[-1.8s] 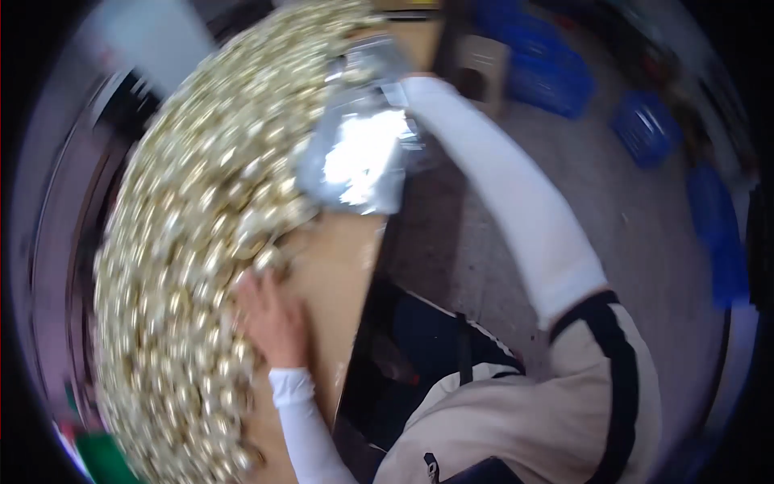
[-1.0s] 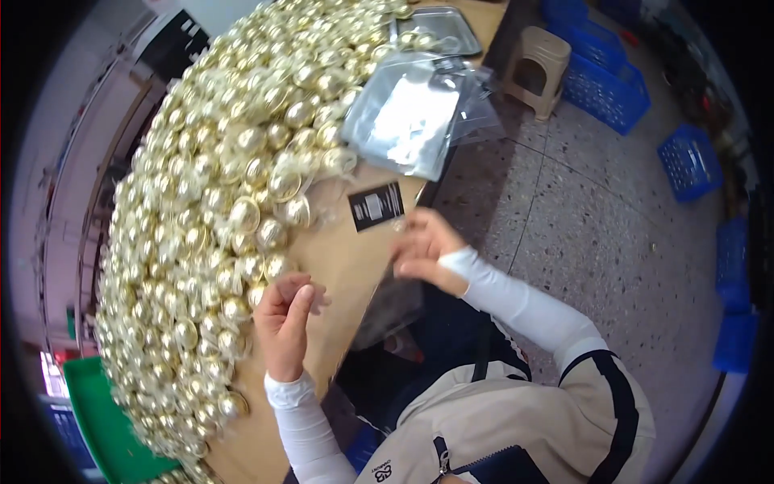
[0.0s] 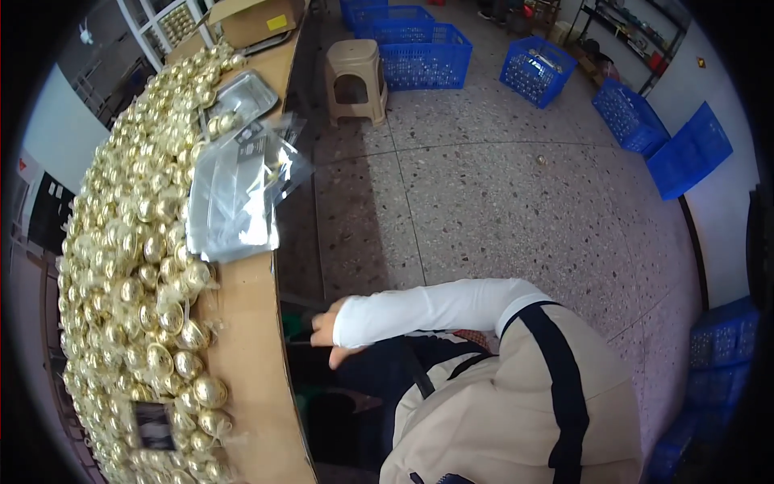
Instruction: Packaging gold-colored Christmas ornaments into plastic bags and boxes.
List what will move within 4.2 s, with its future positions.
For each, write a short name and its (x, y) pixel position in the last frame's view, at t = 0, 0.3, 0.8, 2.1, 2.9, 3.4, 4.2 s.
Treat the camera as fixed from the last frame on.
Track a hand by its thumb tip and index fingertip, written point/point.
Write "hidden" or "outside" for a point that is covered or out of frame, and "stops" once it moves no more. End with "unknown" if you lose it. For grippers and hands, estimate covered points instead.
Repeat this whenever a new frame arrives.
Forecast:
clear plastic box with black label: (218, 387) (225, 448) (300, 464) outside (304, 470) (305, 466) outside
left hand: outside outside outside outside (290, 474)/outside (285, 476)/outside outside
right hand: (332, 369)/(300, 353) (286, 399)/(281, 404) (287, 424)/(221, 395) (227, 409)/(211, 402) (289, 460)/(250, 454) (280, 460)/(243, 447) (260, 462)/(252, 466)

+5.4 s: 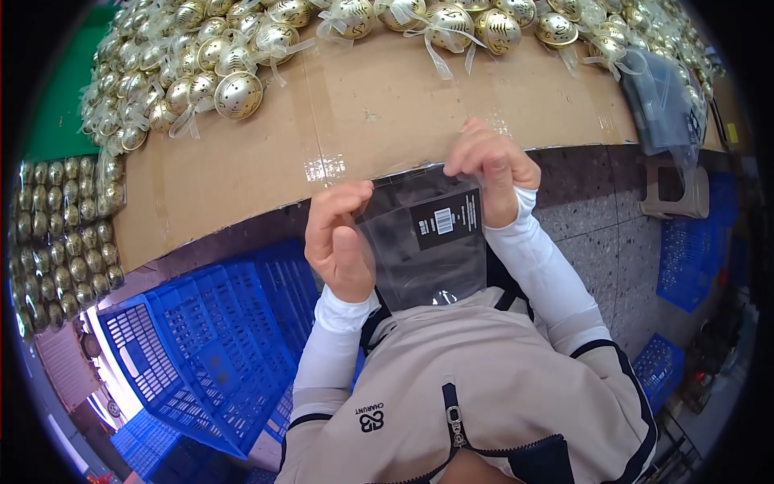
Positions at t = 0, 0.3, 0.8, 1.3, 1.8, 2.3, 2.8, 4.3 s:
clear plastic box with black label: (423, 236) (425, 240) (430, 240) (447, 239) (437, 239) (436, 239) (428, 246) (428, 240)
left hand: (339, 229)/(362, 200) (320, 223)/(361, 214) (408, 232)/(388, 200) (426, 242)/(412, 226) (421, 244)/(402, 218) (420, 245)/(407, 218) (379, 174)/(387, 166) (406, 249)/(380, 226)
right hand: (499, 156)/(468, 174) (513, 183)/(473, 183) (467, 235)/(465, 171) (441, 168)/(424, 133) (439, 175)/(447, 170) (441, 222)/(452, 207) (433, 215)/(428, 194) (417, 177)/(430, 192)

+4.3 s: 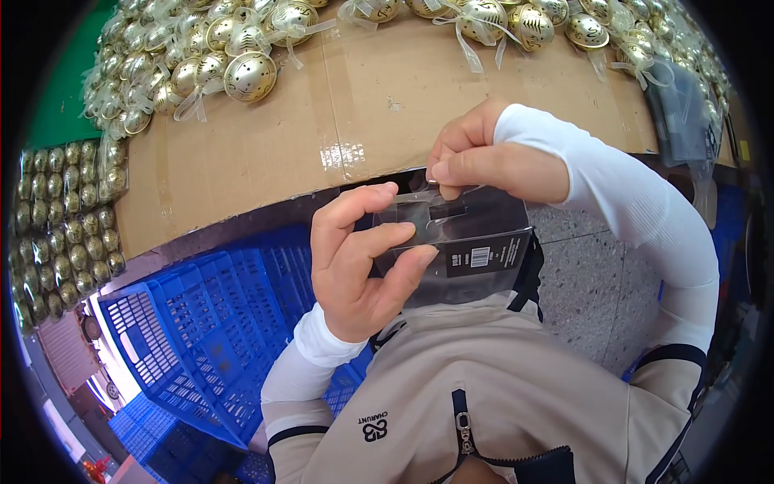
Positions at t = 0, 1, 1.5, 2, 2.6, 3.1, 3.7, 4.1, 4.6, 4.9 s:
clear plastic box with black label: (453, 242) (461, 246) (441, 250) (403, 252) (371, 131) (393, 128) (412, 117) (405, 122) (404, 118) (396, 106)
gold bell ornament with ribbon: (532, 27) (532, 27) (532, 27) (532, 27) (532, 27) (562, 73) (574, 85) (488, 115) (343, 157) (325, 117)
left hand: (429, 250)/(405, 226) (421, 262)/(420, 239) (418, 197)/(410, 224) (348, 208)/(355, 223) (330, 213)/(304, 165) (321, 188)/(300, 134) (336, 182)/(309, 121) (312, 175)/(305, 120) (331, 170)/(310, 126) (345, 171)/(326, 123)
right hand: (445, 174)/(456, 191) (449, 199)/(459, 182) (451, 197)/(463, 218) (491, 287)/(428, 177) (518, 49)/outside (556, 101)/(569, 46) (566, 99)/(583, 52) (497, 153)/(477, 79) (367, 177)/(333, 119) (349, 157)/(321, 106)

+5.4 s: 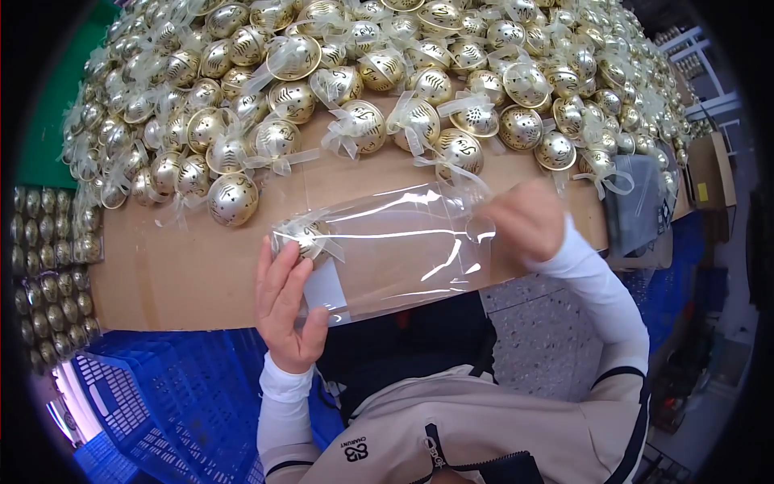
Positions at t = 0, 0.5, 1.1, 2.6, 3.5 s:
gold bell ornament with ribbon: (458, 155) (497, 196) (445, 249) (327, 298) (319, 298)
gold bell ornament with ribbon: (414, 125) (414, 125) (414, 125) (413, 130) (510, 200)
right hand: (500, 228)/(486, 211) (514, 205)/(501, 167) (466, 278)/(442, 220) (432, 132)/(398, 101) (498, 231)/(517, 161)

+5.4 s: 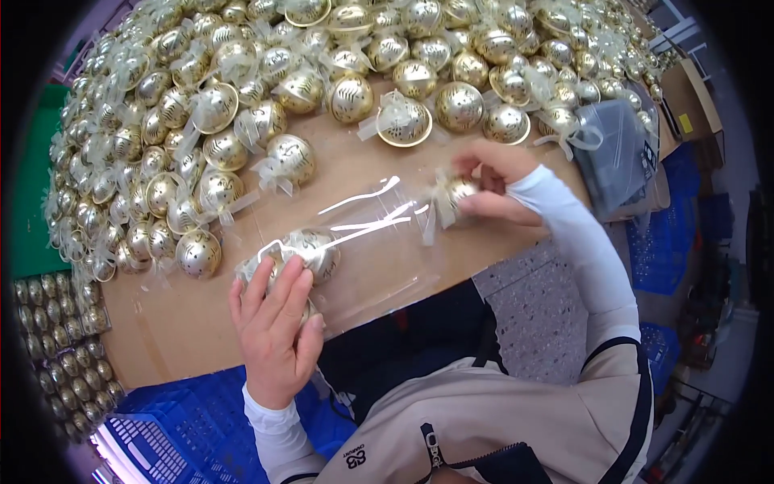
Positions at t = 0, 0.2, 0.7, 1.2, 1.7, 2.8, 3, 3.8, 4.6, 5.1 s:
clear plastic box with black label: (345, 260) (345, 260) (345, 261) (344, 264) (340, 270) (349, 256) (349, 257) (348, 259) (352, 254) (359, 253)
gold bell ornament with ribbon: (310, 254) (311, 254) (311, 256) (313, 254) (312, 253) (307, 251) (305, 251) (305, 251) (307, 241) (302, 240)
gold bell ornament with ribbon: (457, 197) (450, 194) (467, 191) (379, 279) (334, 305) (332, 299) (330, 300) (331, 301) (347, 299) hidden
gold bell ornament with ribbon: (505, 125) (505, 125) (505, 125) (505, 125) (505, 125) (512, 142) (517, 166) (507, 221) (363, 219) (359, 219)
left hand: (312, 323)/(308, 279) (309, 316)/(308, 272) (309, 309)/(304, 272) (311, 306)/(305, 276) (327, 316)/(307, 275) (319, 308)/(303, 267) (319, 308)/(303, 266) (314, 309)/(301, 269) (338, 295)/(356, 246) (348, 298)/(354, 247)
right hand: (472, 197)/(459, 152) (457, 216)/(450, 170) (472, 218)/(464, 164) (417, 297)/(359, 260) (370, 303)/(350, 279) (527, 157)/(503, 136) (526, 187)/(515, 140) (509, 260)/(496, 196) (382, 238)/(367, 203) (534, 120)/(510, 82)

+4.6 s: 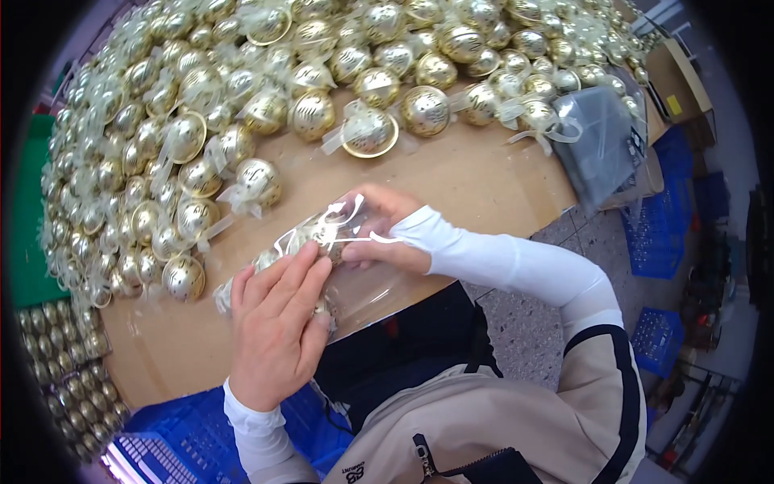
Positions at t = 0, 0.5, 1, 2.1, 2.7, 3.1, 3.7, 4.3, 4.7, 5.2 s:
clear plastic box with black label: (321, 272) (327, 270) hidden (311, 278) (320, 285) (325, 265) (319, 287) (326, 306) (346, 292) (324, 314)
gold bell ornament with ribbon: (329, 236) (322, 237) hidden (320, 240) (322, 238) (274, 260) (296, 325) (293, 325) hidden hidden
gold bell ornament with ribbon: (479, 104) (479, 104) (466, 130) (350, 288) (361, 293) (387, 282) (354, 284) (359, 312) hidden hidden
right hand: (352, 252)/(335, 218) (508, 114)/(478, 76) (482, 147)/(453, 108) (384, 281)/(363, 252) (412, 296)/(392, 259) (412, 277)/(416, 234) (419, 295)/(390, 261) (435, 306)/(417, 311) (417, 325)/(388, 304) (386, 301)/(349, 320)

